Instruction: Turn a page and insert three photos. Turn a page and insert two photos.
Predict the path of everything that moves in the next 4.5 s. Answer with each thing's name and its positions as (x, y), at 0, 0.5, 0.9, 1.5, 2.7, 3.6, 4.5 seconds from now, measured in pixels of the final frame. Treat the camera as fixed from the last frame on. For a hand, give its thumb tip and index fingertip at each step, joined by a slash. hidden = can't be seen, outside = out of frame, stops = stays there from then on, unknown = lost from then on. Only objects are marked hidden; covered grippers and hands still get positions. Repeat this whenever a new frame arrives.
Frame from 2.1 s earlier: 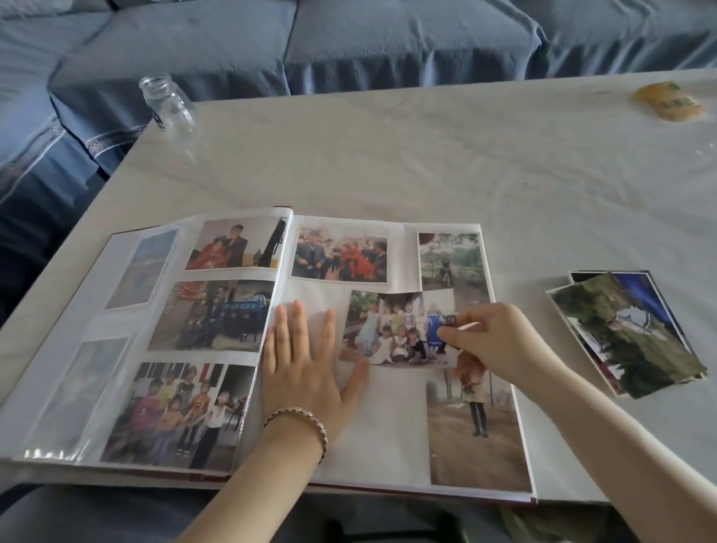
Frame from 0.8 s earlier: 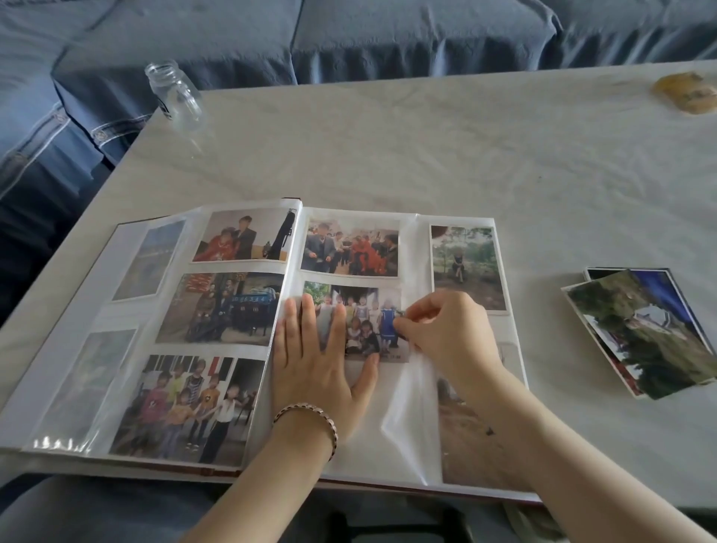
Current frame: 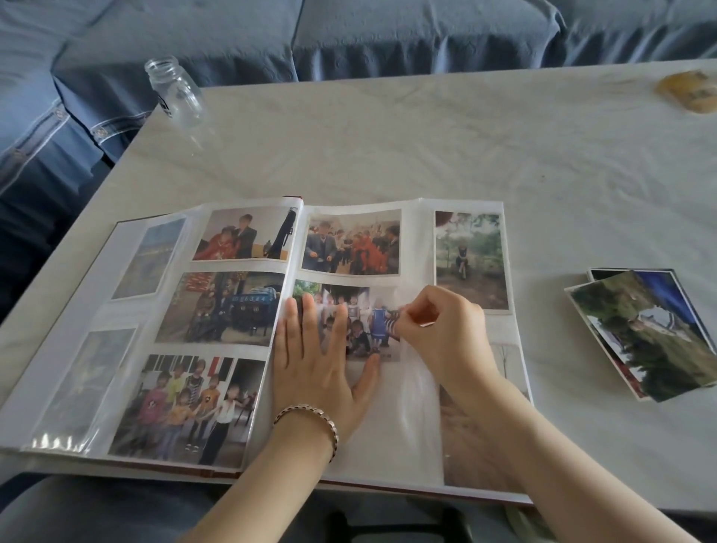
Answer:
photo of girl sitting on grass: (646, 334) (646, 334) (641, 321) (654, 309) (503, 364) (435, 433) (358, 428)
left hand: (368, 343)/(332, 316) (393, 331)/(376, 278) (440, 332)/(424, 303) (442, 326)/(441, 300) unknown
right hand: (402, 320)/(406, 324) (476, 320)/(474, 317) (588, 349)/(622, 308) (615, 320)/(597, 314) (521, 374)/(550, 379) (447, 421)/(452, 417) (411, 384)/(405, 390)

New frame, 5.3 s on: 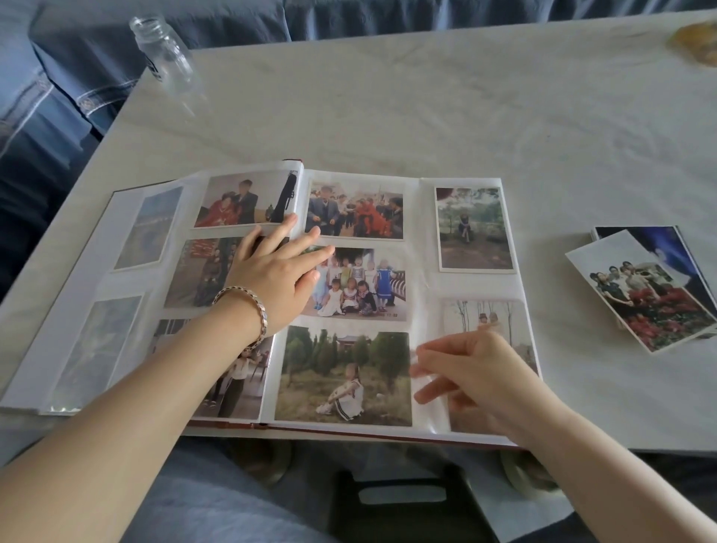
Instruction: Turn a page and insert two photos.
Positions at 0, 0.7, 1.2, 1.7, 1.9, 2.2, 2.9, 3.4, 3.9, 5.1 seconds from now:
photo album: (280, 300) (280, 300) (284, 299) (298, 295) (296, 298) stops
photo of girl sitting on grass: (345, 376) (339, 374) (323, 356) stops
group photo with red flowers: (642, 291) (642, 291) (642, 291) (642, 291) (642, 291) (642, 291) (634, 285) (640, 259) (417, 235) (394, 210)
left hand: (316, 260)/(338, 237) (314, 262)/(336, 240) (409, 290)/(412, 263) (446, 226)/(446, 250) (435, 234)/(441, 255) (405, 249)/(391, 283) (440, 294)/(450, 251) (416, 297)/(404, 300) (451, 229)/(446, 258) (371, 173)/(361, 190)
right hand: (409, 354)/(406, 355) (401, 359)/(404, 367) (526, 301)/(518, 308) (473, 297)/(457, 257) (487, 288)/(467, 251) (497, 284)/(503, 256) (574, 311)/(609, 265) (669, 293)/(659, 292) (447, 275)/(426, 233) (479, 291)/(484, 262)

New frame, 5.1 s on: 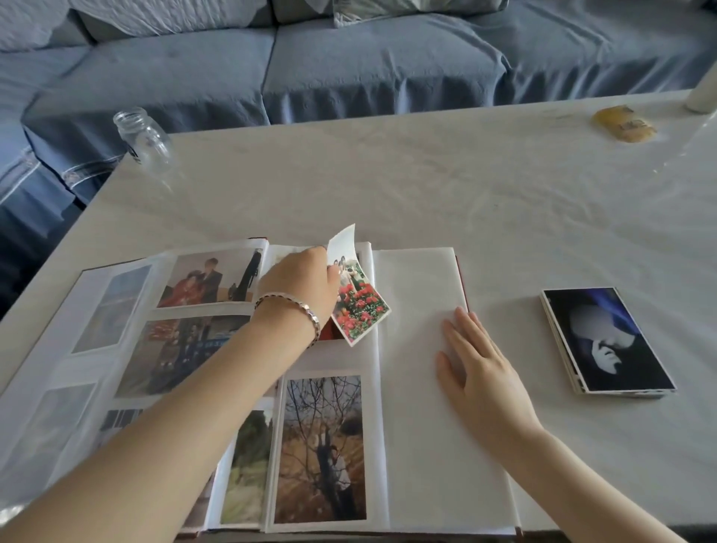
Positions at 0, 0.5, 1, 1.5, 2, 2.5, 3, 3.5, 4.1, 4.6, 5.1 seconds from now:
group photo with red flowers: (351, 287) (375, 296) (378, 291) (379, 293) (427, 298) (438, 297) (436, 299) stops
dark blue portrait photo: (607, 340) (607, 340) (607, 340) (607, 340) (607, 340) (607, 340) (607, 340) (607, 340) (606, 344) (605, 346) (509, 333)
left hand: (327, 254)/(318, 270) (352, 272)/(342, 271) (344, 265)/(338, 237) (353, 269)/(348, 255) (399, 282)/(393, 266) (403, 311)/(404, 293) (400, 294)/(401, 258) (425, 283)/(418, 252) (382, 335)/(410, 306) (374, 341)/(401, 314) (460, 345)/(461, 346)
right hand: (441, 358)/(444, 329) (441, 357)/(443, 332) (442, 357)/(444, 332) (441, 359)/(444, 334) (439, 353)/(452, 319) (439, 353)/(466, 311) (438, 350)/(463, 308) (495, 371)/(496, 333) (586, 353)/(590, 348) (548, 378)/(622, 336) (450, 386)/(530, 286)

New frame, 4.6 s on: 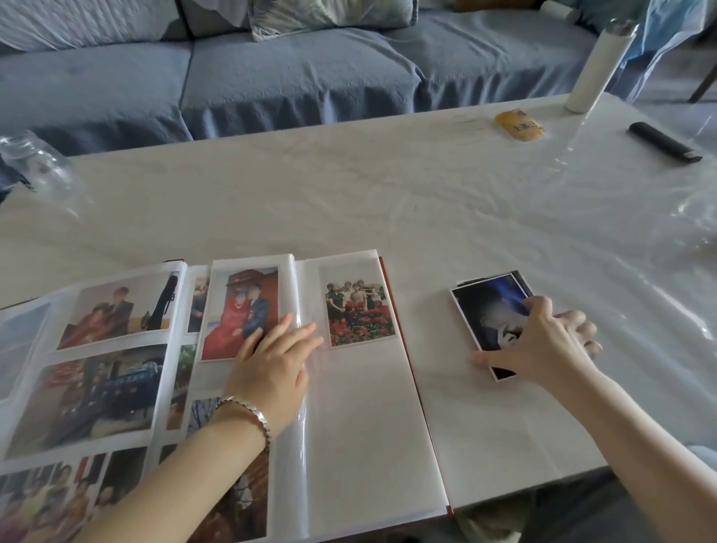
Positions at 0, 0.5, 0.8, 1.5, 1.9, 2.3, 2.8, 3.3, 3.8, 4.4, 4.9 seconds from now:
dark blue portrait photo: (503, 324) (398, 324) (403, 326) (469, 315) (342, 357) (264, 382) (281, 422) (289, 458) (310, 448) (382, 437) (382, 440)
red photo with gold character: hidden (406, 411) (368, 339) (436, 341) (469, 330) stops
left hand: (302, 350)/(329, 319) (375, 342)/(379, 342) (358, 348)/(358, 347) (436, 267)/(430, 309) (322, 367)/(308, 369) (253, 387)/(222, 344) (274, 425)/(241, 364) (282, 457)/(247, 370) (282, 427)/(270, 378) (338, 427)/(339, 390) (351, 415)/(338, 372)
right hand: (468, 360)/(525, 313) (370, 383)/(436, 278) (371, 390)/(405, 319) (437, 341)/(500, 281) (381, 366)/(367, 355) (363, 407)/(365, 352) (372, 410)/(374, 362) (372, 410)/(374, 362) (391, 401)/(387, 362) (397, 400)/(391, 368) (399, 396)/(389, 367)

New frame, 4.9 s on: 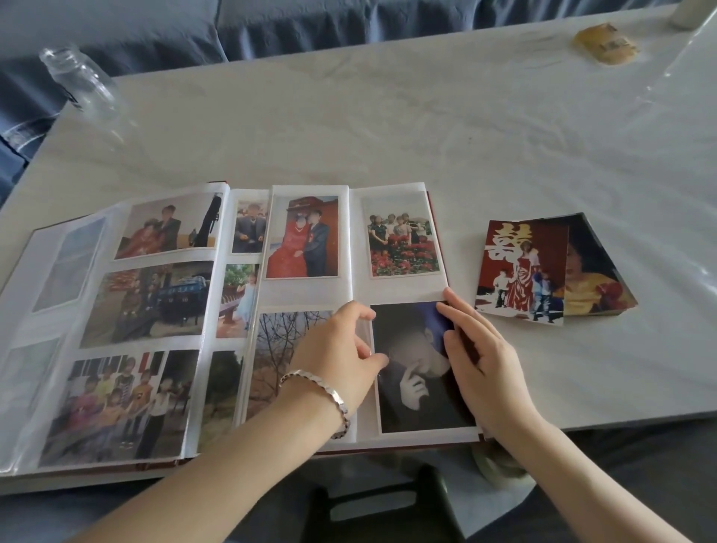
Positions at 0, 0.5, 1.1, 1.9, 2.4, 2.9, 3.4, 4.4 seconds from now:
red photo with gold character: (522, 271) (522, 271) (522, 271) (519, 253) (433, 200) (371, 198) (351, 226) (330, 235)
left hand: (390, 343)/(379, 301) (360, 341)/(368, 328) (288, 290)/(305, 238) (357, 258)/(327, 241) (324, 246)/(294, 210) (304, 248)/(293, 208) (296, 245)/(292, 210) (332, 271)/(303, 234)
right hand: (439, 330)/(432, 300) (450, 292)/(443, 288) (304, 375)/(283, 342) (525, 257)/(530, 242) (443, 198)/(432, 223) (380, 207)/(395, 236) (363, 233)/(379, 259) (365, 235)/(356, 241)

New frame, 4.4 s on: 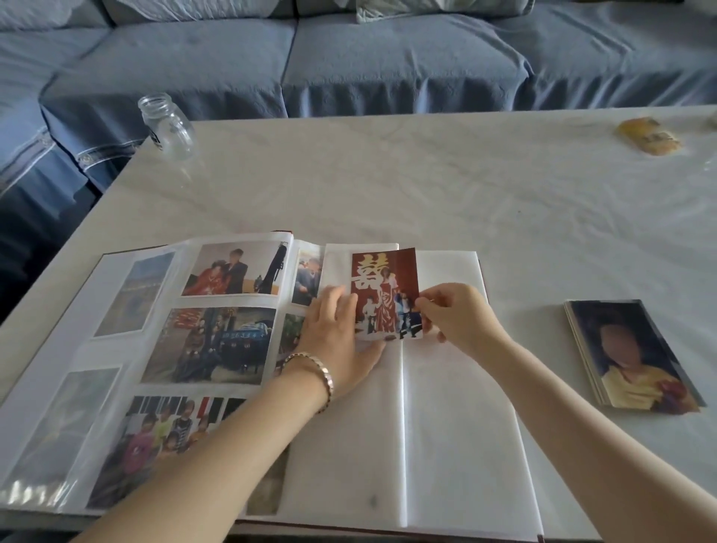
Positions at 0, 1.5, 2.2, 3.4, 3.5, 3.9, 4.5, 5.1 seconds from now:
red photo with gold character: (385, 294) (353, 291) stops
photo of child in yellow: (632, 355) (632, 355) (634, 356) (465, 405) (479, 393) (473, 385) (434, 414) (406, 458)
left hand: (386, 331)/(358, 290) (354, 337)/(362, 296) (358, 344)/(383, 300) (393, 347)/(388, 335) (394, 372)/(372, 323) (381, 388)/(364, 326) (378, 384)/(362, 326) (332, 338)/(361, 318)
right hand: (420, 298)/(411, 304) (426, 307)/(418, 300) (593, 350)/(588, 334) (484, 374)/(513, 425) (501, 368)/(521, 422) (495, 365)/(508, 417) (457, 389)/(471, 435) (420, 420)/(434, 446)

